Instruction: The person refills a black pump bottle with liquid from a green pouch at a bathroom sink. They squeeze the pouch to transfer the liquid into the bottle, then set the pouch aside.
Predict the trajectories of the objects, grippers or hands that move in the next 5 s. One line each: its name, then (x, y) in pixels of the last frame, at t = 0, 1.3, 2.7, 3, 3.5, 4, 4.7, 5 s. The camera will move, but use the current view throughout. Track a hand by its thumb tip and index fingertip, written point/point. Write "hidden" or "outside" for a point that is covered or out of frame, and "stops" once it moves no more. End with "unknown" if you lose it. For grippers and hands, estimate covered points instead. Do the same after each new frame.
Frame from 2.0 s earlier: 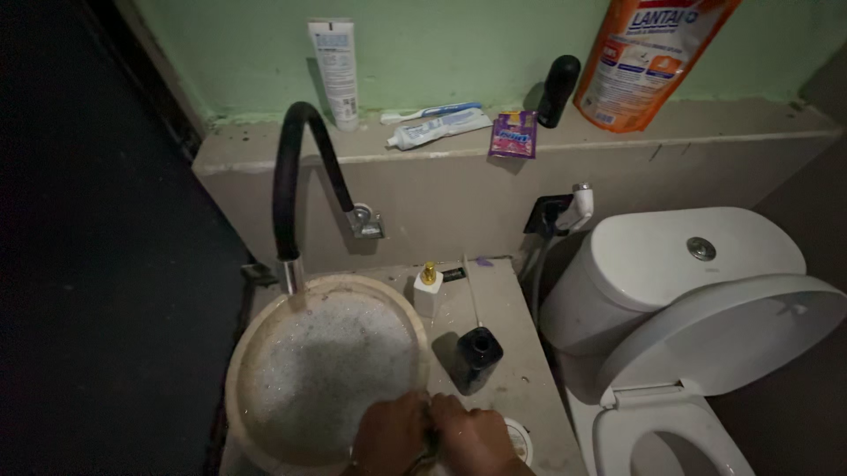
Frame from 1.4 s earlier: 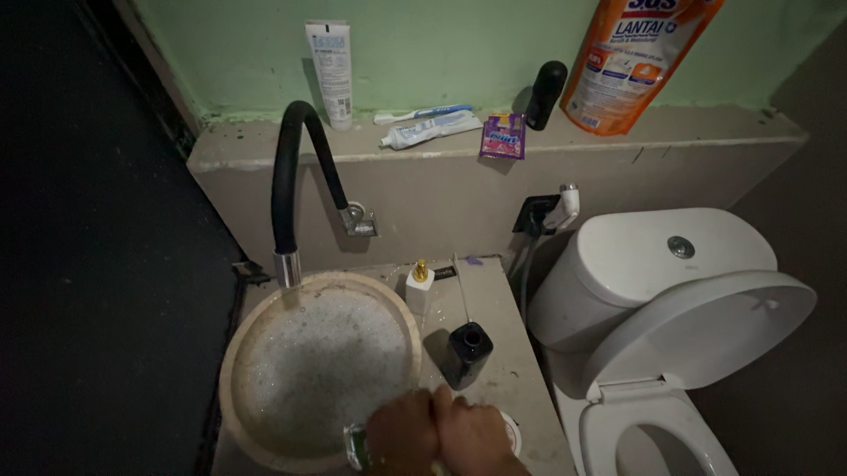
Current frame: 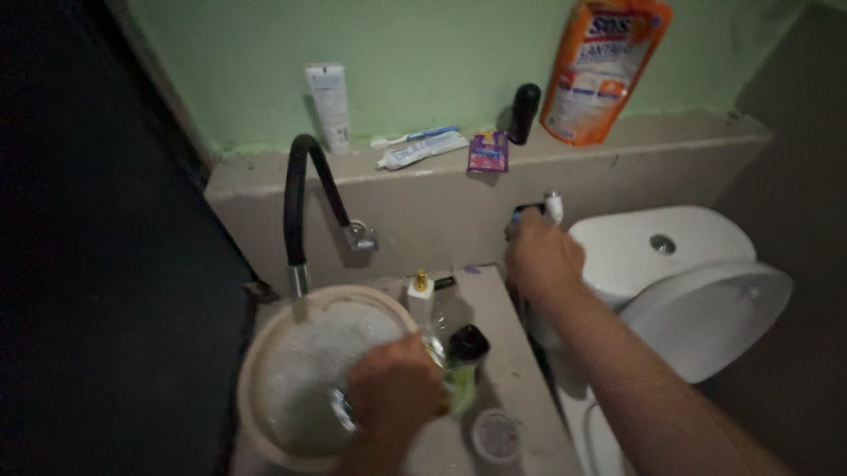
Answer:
green refill pouch: (413, 387) (455, 237) (407, 348) (433, 361) (549, 390) (549, 375) (530, 364) (529, 360)
small blue and yellow razor: (513, 225) (488, 148) stops
left hand: (420, 358)/(412, 346) (466, 190)/(464, 198) (411, 298)/(413, 298) (428, 306)/(430, 310) (506, 337)/(515, 344) (524, 340)/(524, 344) (516, 337)/(511, 327) (513, 333)/(514, 328)
right hand: (510, 238)/(522, 236) (476, 181)/(457, 190) (438, 287)/(455, 283) (458, 292)/(469, 294) (532, 395)/(525, 376) (567, 403)/(560, 386) (539, 383)/(549, 352) (538, 381)/(547, 343)

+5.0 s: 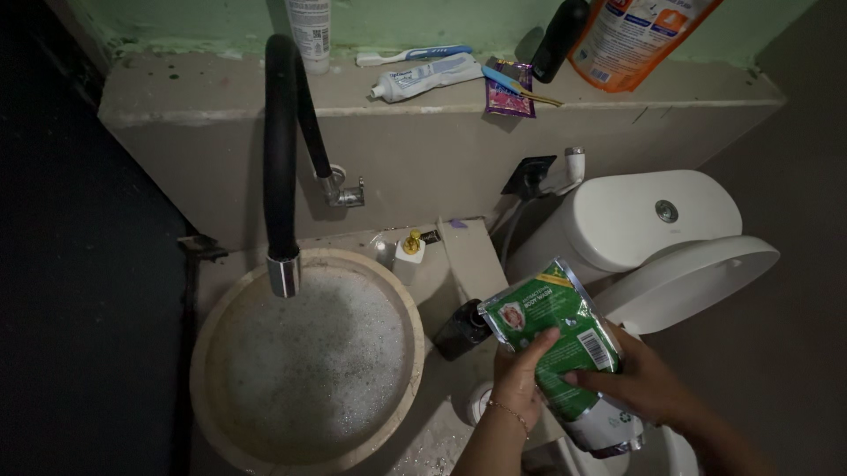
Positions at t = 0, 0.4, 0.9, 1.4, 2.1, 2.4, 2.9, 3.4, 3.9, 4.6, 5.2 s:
green refill pouch: (565, 354) (563, 353) (571, 352) (568, 359) (580, 350) (583, 349) (583, 346) stops
left hand: (557, 332)/(546, 316) (553, 330)/(539, 310) (555, 327)/(537, 309) (555, 324)/(533, 311) (553, 312)/(543, 306) (543, 314)/(542, 304) (541, 309)/(540, 299) (542, 309)/(543, 301) (543, 308)/(529, 300) (542, 300)/(528, 293) (540, 302)/(527, 292)
right hand: (575, 378)/(576, 330) (571, 375)/(572, 321) (561, 354)/(588, 301) (560, 349)/(565, 312) (621, 387)/(681, 323) (614, 417)/(663, 364) (618, 409)/(668, 370) (625, 408)/(656, 373) (632, 405)/(654, 373) (624, 400)/(647, 370) (621, 401)/(643, 369)

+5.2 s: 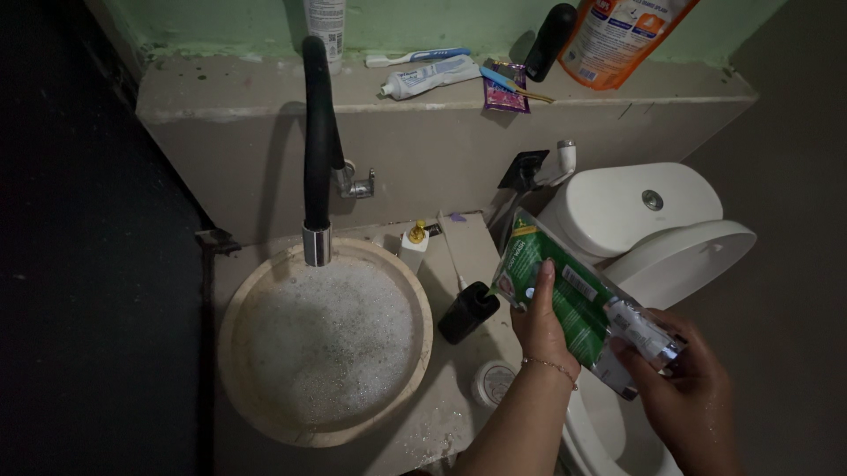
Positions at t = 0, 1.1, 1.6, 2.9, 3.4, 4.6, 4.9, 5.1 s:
left hand: (548, 265)/(534, 264) (547, 266)/(539, 260) (545, 266)/(541, 262) (540, 260)/(540, 261) (540, 260)/(539, 268) (534, 258)/(541, 270) stops
right hand: (621, 349)/(639, 322) (617, 341)/(628, 315) (615, 340)/(623, 315) (621, 329)/(621, 308) (619, 328)/(621, 307) (616, 323)/(617, 301) stops

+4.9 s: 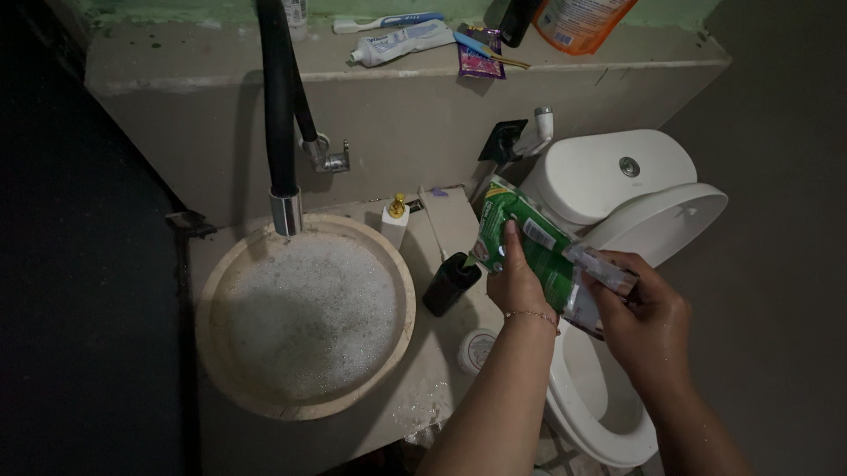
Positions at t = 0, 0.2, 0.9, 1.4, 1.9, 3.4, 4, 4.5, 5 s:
green refill pouch: (547, 255) (546, 256) (545, 256) (544, 256) (546, 254) (561, 242) (560, 243) (558, 242) (565, 238)
left hand: (508, 222)/(520, 240) (508, 221)/(522, 234) (508, 222)/(526, 241) (504, 222)/(525, 237) (506, 219)/(527, 237) (518, 206)/(539, 224) (513, 209)/(536, 226) (506, 211)/(529, 231) (503, 211)/(518, 224)
right hand: (590, 277)/(592, 258) (590, 280)/(590, 259) (588, 281)/(588, 263) (586, 278)/(589, 258) (588, 275)/(592, 255) (609, 264)/(611, 246) (608, 266)/(609, 249) (603, 266)/(607, 246) (608, 251)/(612, 233)

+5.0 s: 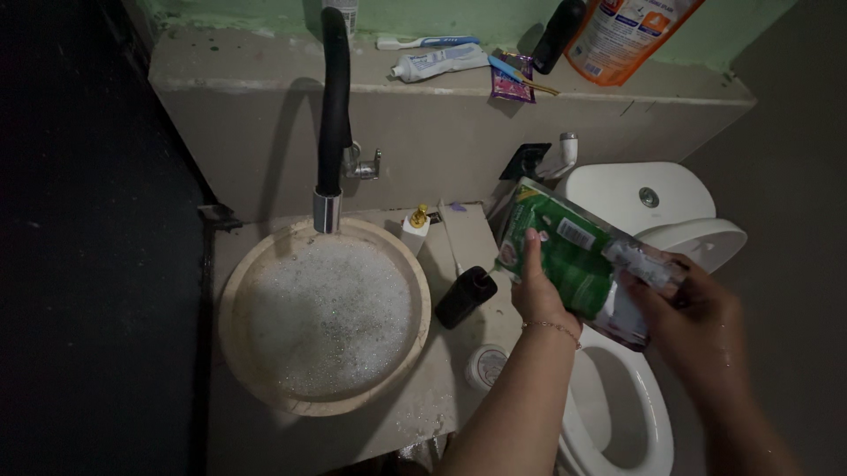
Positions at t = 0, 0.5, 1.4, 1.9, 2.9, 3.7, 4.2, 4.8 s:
green refill pouch: (588, 262) (594, 264) (581, 258) (579, 260) (579, 255) (576, 255) (570, 253) (561, 257)
left hand: (529, 231)/(541, 245) (531, 233)/(537, 243) (525, 229)/(533, 239) (528, 230)/(531, 254) (526, 230)/(535, 247) (526, 235)/(531, 247) (521, 236)/(526, 254) (521, 235)/(523, 247)
right hand: (630, 278)/(635, 261) (641, 290)/(649, 273) (611, 303)/(629, 262) (626, 299)/(627, 280) (591, 257)/(648, 254) (611, 244)/(639, 256) (578, 247)/(611, 252) (582, 246)/(601, 268)

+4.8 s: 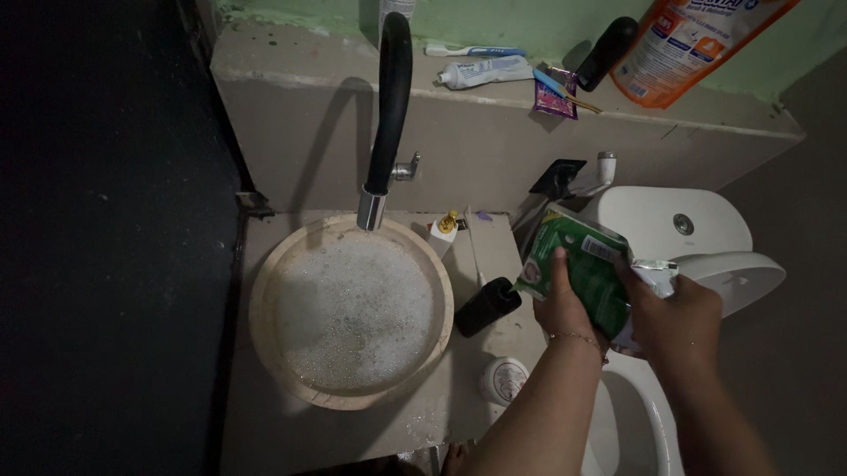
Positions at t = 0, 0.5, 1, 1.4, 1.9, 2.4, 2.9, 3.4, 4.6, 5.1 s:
left hand: (557, 248)/(554, 261) (561, 250)/(555, 268) (559, 246)/(555, 261) (564, 245)/(561, 260) (566, 245)/(565, 260) (568, 242)/(573, 259) (565, 244)/(573, 254) (568, 244)/(581, 264) (564, 250)/(572, 268) (562, 251)/(567, 268)

